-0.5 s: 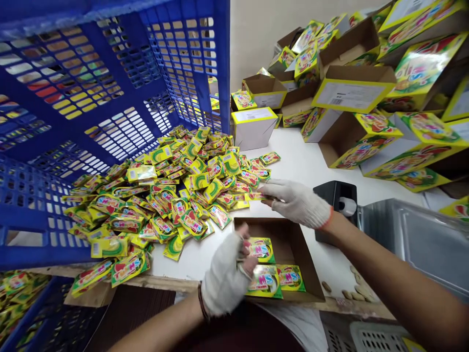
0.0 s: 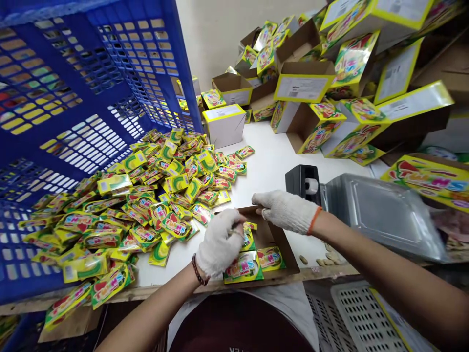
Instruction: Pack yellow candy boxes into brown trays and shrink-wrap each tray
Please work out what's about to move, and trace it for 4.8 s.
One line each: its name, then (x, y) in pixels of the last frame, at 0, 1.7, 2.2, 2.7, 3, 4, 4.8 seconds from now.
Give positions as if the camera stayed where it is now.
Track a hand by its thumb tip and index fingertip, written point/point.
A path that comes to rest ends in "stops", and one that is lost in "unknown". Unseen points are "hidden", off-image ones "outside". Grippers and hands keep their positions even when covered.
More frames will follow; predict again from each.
yellow candy box: (249, 226) hidden (260, 239) (260, 249) (264, 239) stops
stack of yellow candy boxes: hidden hidden hidden hidden hidden (247, 175) (255, 182)
left hand: (243, 227)/(249, 224) (243, 239)/(240, 231) (246, 242)/(242, 233) (252, 254)/(250, 229) (242, 247)/(244, 225) (213, 184)/(214, 180) (236, 188)/(234, 187)

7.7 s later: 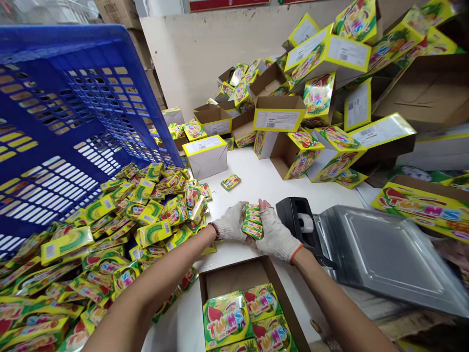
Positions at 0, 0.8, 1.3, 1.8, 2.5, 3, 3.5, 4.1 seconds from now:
stack of yellow candy boxes: (253, 221) (254, 216) (243, 289) (233, 285) (222, 280) stops
yellow candy box: hidden hidden (208, 236) (208, 236) (208, 236) (210, 229) (256, 267) (253, 296)
left hand: (251, 242)/(249, 203) (250, 235)/(243, 202) outside/(249, 321) outside/(247, 317) (262, 344)/(234, 283) (256, 339)/(230, 285) (254, 342)/(229, 288) (245, 339)/(228, 286)
right hand: (245, 238)/(253, 202) (249, 233)/(258, 193) (246, 288)/(242, 261) unknown

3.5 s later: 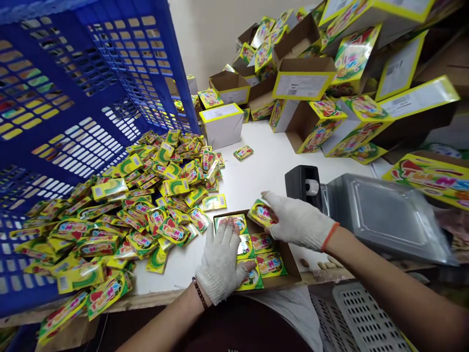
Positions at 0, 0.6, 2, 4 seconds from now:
yellow candy box: (262, 214) (257, 238) (261, 240) (261, 240)
yellow candy box: (213, 202) (213, 202) (216, 198) (239, 215)
left hand: (256, 262)/(238, 229) (248, 261)/(237, 228) (202, 217)/(205, 210) (229, 225)/(227, 217)
right hand: (267, 222)/(260, 198) (254, 224)/(252, 224) (227, 200)/(223, 195) unknown

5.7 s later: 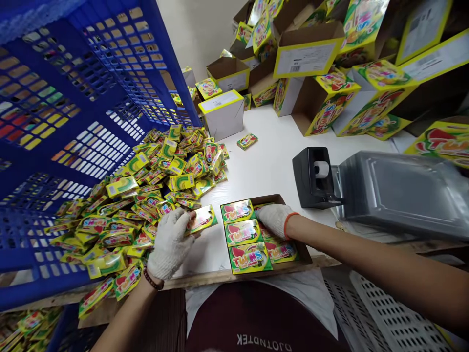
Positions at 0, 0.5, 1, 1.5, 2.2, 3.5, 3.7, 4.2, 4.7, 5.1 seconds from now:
yellow candy box: (202, 219) (274, 204) (263, 209) (264, 209) hidden (266, 210) (266, 210) hidden hidden hidden
yellow candy box: hidden (193, 220) (193, 220) (193, 220) (238, 209) (277, 248) (282, 253) stops
yellow candy box: hidden hidden hidden hidden (186, 223) (200, 221) (201, 213) (253, 205) (268, 224) (272, 228)
left hand: (190, 227)/(193, 215) (253, 231)/(240, 198) (254, 240)/(240, 211) (234, 228)/(232, 208) (235, 217)/(233, 218) (192, 221)/(199, 213) (199, 218)/(197, 210) (235, 211)/(231, 204) (185, 199)/(185, 195) (190, 194)/(190, 193)
right hand: (269, 228)/(260, 222) (285, 194)/(278, 195) (274, 202)/(269, 204) (267, 217)/(259, 211) (247, 207)/(232, 195) unknown

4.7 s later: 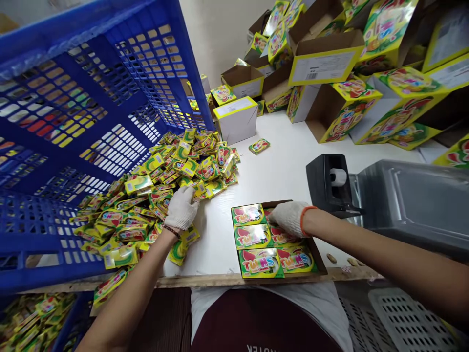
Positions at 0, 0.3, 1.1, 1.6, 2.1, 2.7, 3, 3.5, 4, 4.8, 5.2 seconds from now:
yellow candy box: (197, 191) (198, 190) (278, 207) (278, 212) (272, 212) (277, 214) stops
yellow candy box: hidden hidden hidden hidden hidden (191, 207) (267, 227) (290, 258) (292, 258) hidden hidden
yellow candy box: hidden hidden hidden hidden hidden hidden (188, 219) (189, 218) (204, 214) (293, 259) (294, 258)
yellow candy box: hidden hidden hidden hidden hidden hidden (196, 234) (196, 234) (196, 224) (196, 213) (219, 208)
left hand: (197, 199)/(197, 195) (202, 194)/(202, 194) (272, 203)/(270, 179) (258, 227)/(254, 207) (255, 229)/(254, 209) (190, 219)/(186, 201) (251, 235)/(253, 204) (192, 237)/(192, 233) (197, 215)/(198, 213) (195, 222)/(191, 212) (213, 220)/(209, 198)
right hand: (284, 234)/(274, 227) (282, 225)/(271, 221) (268, 200)/(255, 212) (288, 205)/(280, 204) (280, 218)/(275, 216) (278, 220)/(270, 220) (269, 214)/(266, 218) (289, 245)/(293, 249) (285, 235)/(281, 230) (286, 228)/(283, 224) (282, 220)/(276, 212)

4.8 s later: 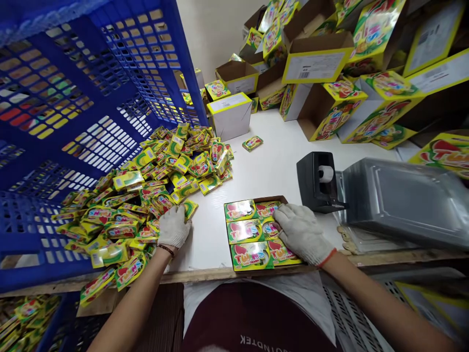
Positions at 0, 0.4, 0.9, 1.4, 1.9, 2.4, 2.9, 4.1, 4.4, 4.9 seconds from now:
yellow candy box: (188, 209) (212, 203) (278, 187) (264, 208) (269, 206) (269, 206) (269, 206) (269, 206) (269, 206) hidden
yellow candy box: (210, 184) (210, 184) (210, 184) (210, 182) (212, 184) (247, 200) (275, 229) stops
yellow candy box: hidden hidden hidden hidden hidden (181, 193) (199, 196) (283, 251) (288, 251) (288, 251)
yellow candy box: hidden hidden hidden hidden hidden hidden hidden (186, 190) (188, 190) (270, 192)
left hand: (187, 218)/(183, 208) (206, 216)/(201, 193) (251, 217)/(253, 209) (210, 194)/(210, 190) (207, 196)/(210, 191) (239, 207)/(240, 199) (202, 208)/(199, 197) (188, 198)/(185, 193) (188, 195)/(185, 192) (258, 205)/(258, 196)
right hand: (277, 222)/(273, 219) (273, 214)/(268, 206) (276, 196)/(268, 186) (263, 204)/(260, 197) (272, 223)/(258, 205) (262, 205)/(256, 193) (292, 240)/(286, 247) (281, 217)/(278, 217) (280, 217)/(274, 213) (272, 192)/(263, 184)

